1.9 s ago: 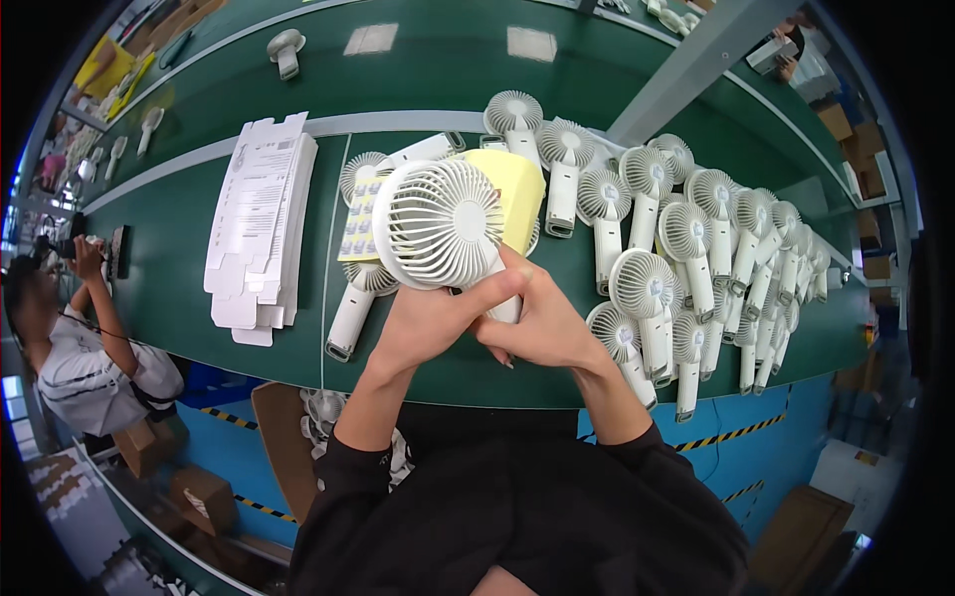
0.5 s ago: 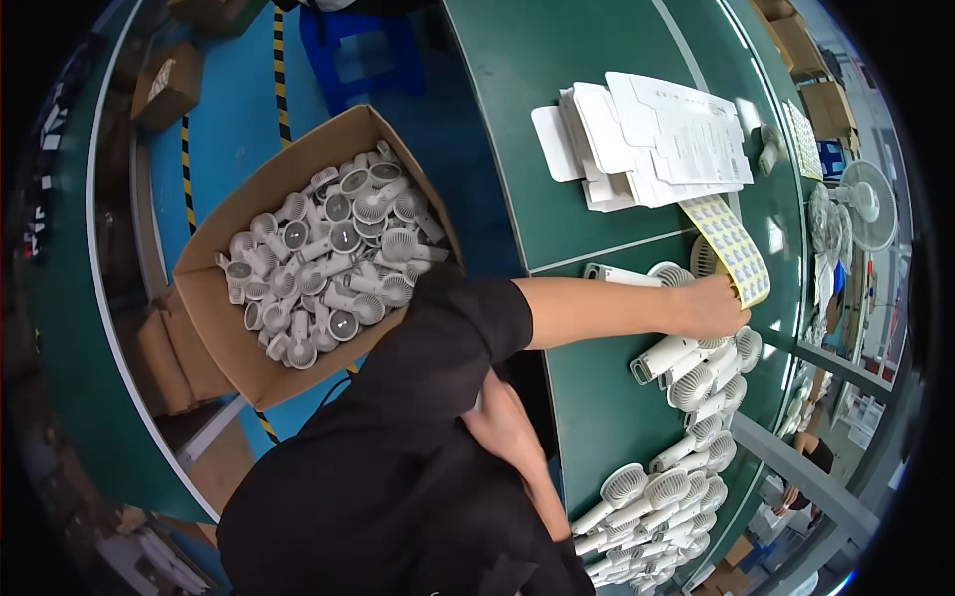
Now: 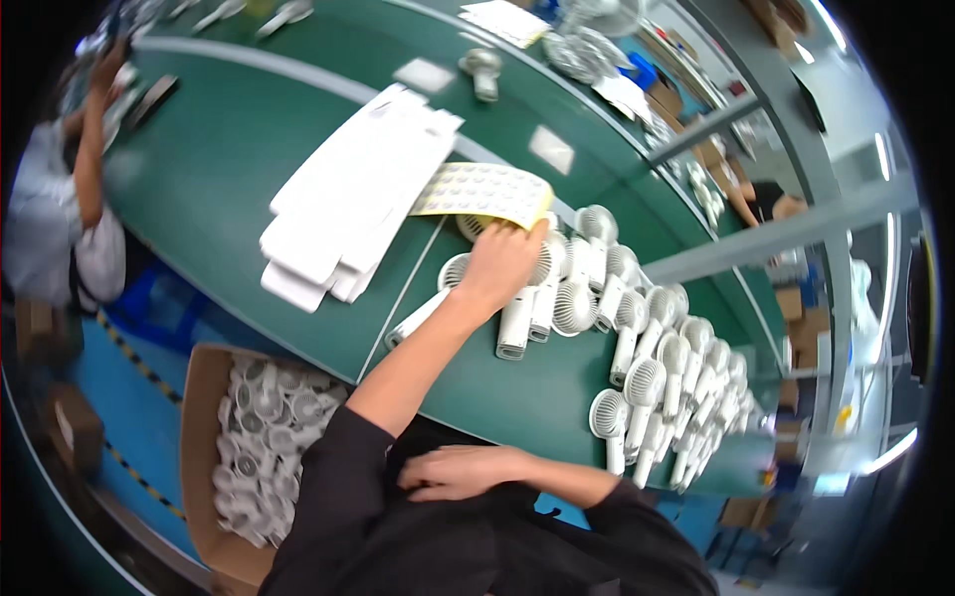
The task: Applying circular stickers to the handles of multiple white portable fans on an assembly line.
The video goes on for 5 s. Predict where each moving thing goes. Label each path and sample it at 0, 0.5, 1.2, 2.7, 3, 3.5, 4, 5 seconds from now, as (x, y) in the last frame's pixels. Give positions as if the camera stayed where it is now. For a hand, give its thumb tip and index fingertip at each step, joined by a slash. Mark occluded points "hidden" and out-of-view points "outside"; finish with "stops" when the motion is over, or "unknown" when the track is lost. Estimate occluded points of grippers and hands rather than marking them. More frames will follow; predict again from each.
yellow sticker sheet: (485, 192) (522, 216) (511, 214) (623, 292) (616, 291) (580, 272) (594, 275) (606, 256)
white portable fan: (482, 73) (482, 73) (540, 103) (608, 296) (605, 295) (555, 302) (579, 309) (585, 301)
left hand: (531, 247)/(541, 223) (553, 290)/(568, 249) (539, 283)/(559, 248) (610, 324)/(597, 311) (593, 321)/(587, 300) (559, 336)/(557, 290) (563, 333)/(554, 296) (584, 334)/(574, 314)
right hand: (417, 498)/(409, 485) (523, 116)/(526, 124) (525, 107)/(531, 115) (586, 333)/(578, 327) (587, 334)/(577, 323) (552, 350)/(543, 340) (554, 353)/(547, 346) (548, 342)/(549, 316)

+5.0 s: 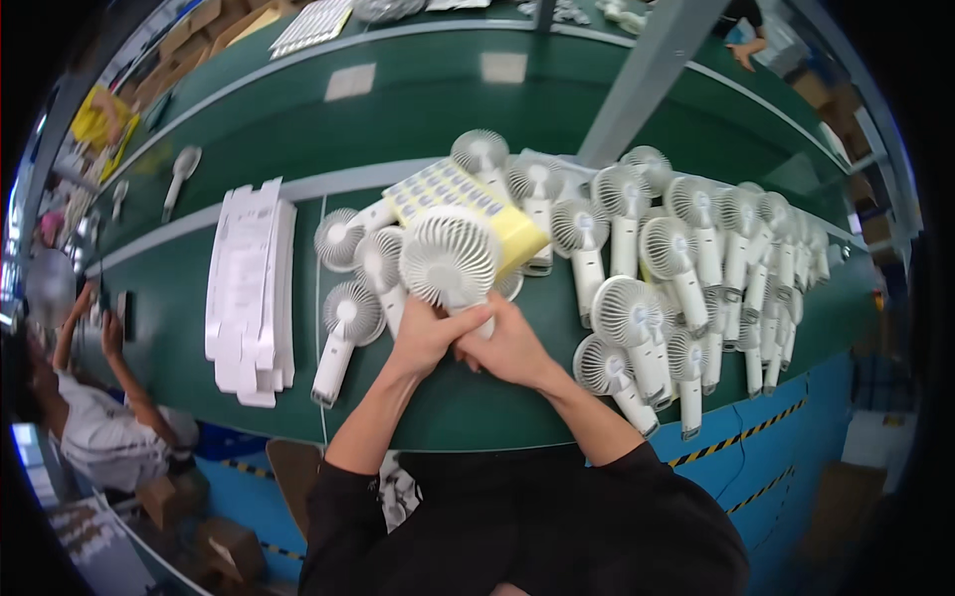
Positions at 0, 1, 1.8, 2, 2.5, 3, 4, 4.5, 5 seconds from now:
yellow sticker sheet: (466, 201) (417, 202) (424, 208) (437, 203) (458, 205) (417, 205) (422, 212) (425, 206) (454, 213)
white portable fan: (457, 276) (464, 270) (446, 282) (447, 279) (448, 285) (490, 257) (445, 294) (449, 286) (426, 303)
left hand: (484, 307)/(474, 285) (456, 297)/(460, 277) (472, 304)/(463, 282) (471, 295)/(447, 267) (456, 299)/(442, 274) (439, 279)/(435, 234) (480, 308)/(471, 275) (480, 316)/(473, 277) (467, 329)/(447, 254)
right hand: (453, 335)/(448, 303) (468, 317)/(456, 303) (451, 339)/(448, 326) (443, 337)/(443, 319) (434, 341)/(444, 317) (482, 299)/(467, 301) (457, 347)/(453, 342) (455, 343)/(451, 340) (444, 365)/(429, 345)

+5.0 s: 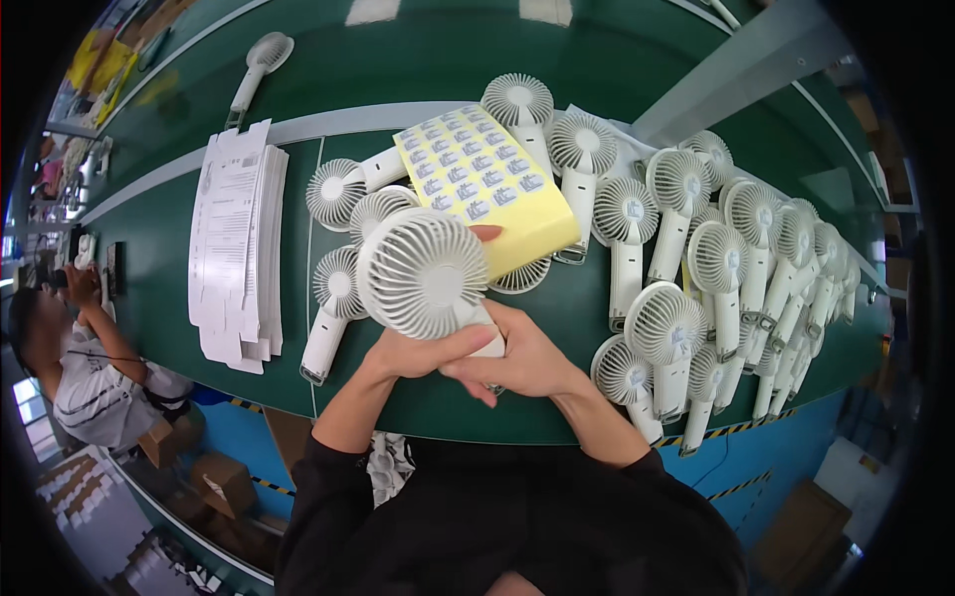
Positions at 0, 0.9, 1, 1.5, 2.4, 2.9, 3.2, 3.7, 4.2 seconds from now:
yellow sticker sheet: (485, 182) (407, 263) (390, 249) (369, 296) (389, 328) (395, 316) (344, 330) (342, 319) (341, 317)
white portable fan: (439, 292) (422, 371) (434, 363) (524, 345) (501, 377) stops
small round sticker: hidden hidden hidden hidden (424, 372) (427, 376) (490, 365) (500, 356) (499, 352)
left hand: (484, 333)/(471, 230) (346, 319)/(365, 260) (320, 300)/(331, 245) (320, 341)/(296, 289) (419, 395)/(405, 354) (412, 382)/(410, 354) (330, 368)/(289, 330) (320, 349)/(287, 316) (322, 348)/(289, 315)
right hand: (453, 367)/(437, 337) (455, 405)/(448, 386) (461, 406)/(461, 380) (520, 387)/(521, 359) (458, 385)/(471, 326) (458, 373)/(438, 377) (509, 363)/(514, 356) (514, 353)/(518, 348) (512, 347)/(517, 337)

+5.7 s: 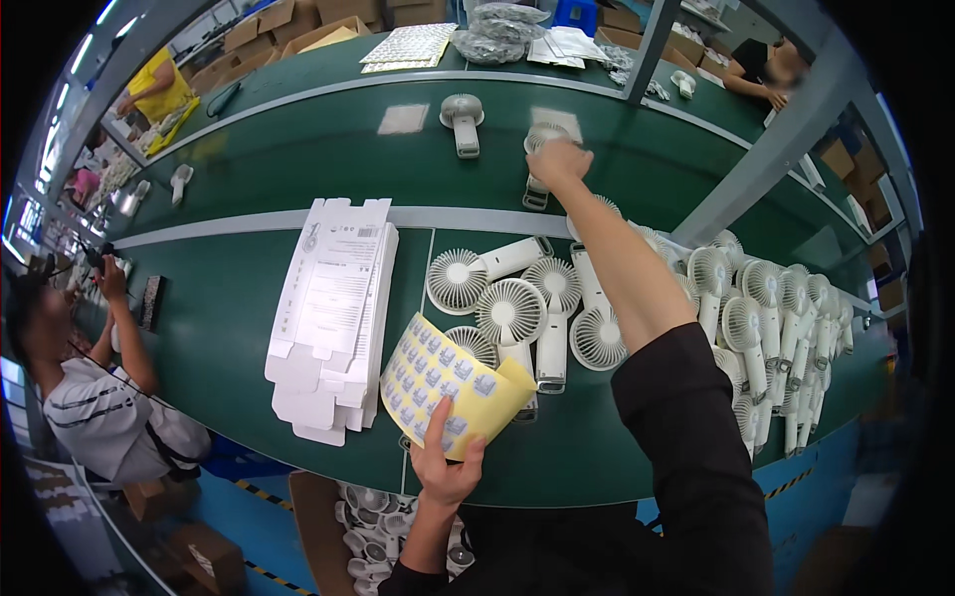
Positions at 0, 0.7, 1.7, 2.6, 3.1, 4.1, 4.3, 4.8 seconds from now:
yellow sticker sheet: (452, 387) (455, 392) (463, 396) (467, 397) (477, 395) (523, 372) (491, 364) (472, 365)
white portable fan: (540, 164) (632, 193) (655, 375) (652, 390) (599, 416) stops
small round sticker: hidden hidden hidden hidden hidden (531, 433) (592, 406) (591, 399)
left hand: (473, 433)/(439, 401) (460, 427)/(434, 394) (458, 419)/(432, 387) (460, 420)/(434, 388) (472, 425)/(449, 395) (518, 438)/(511, 405) (499, 422)/(476, 393) (476, 406)/(447, 379)
right hand: (527, 155)/(550, 153) (613, 208)/(608, 209) (619, 413)/(629, 383) (627, 430)/(622, 400) (590, 444)/(605, 432) (544, 436)/(549, 420) (589, 412)/(599, 403) (597, 399)/(600, 391)

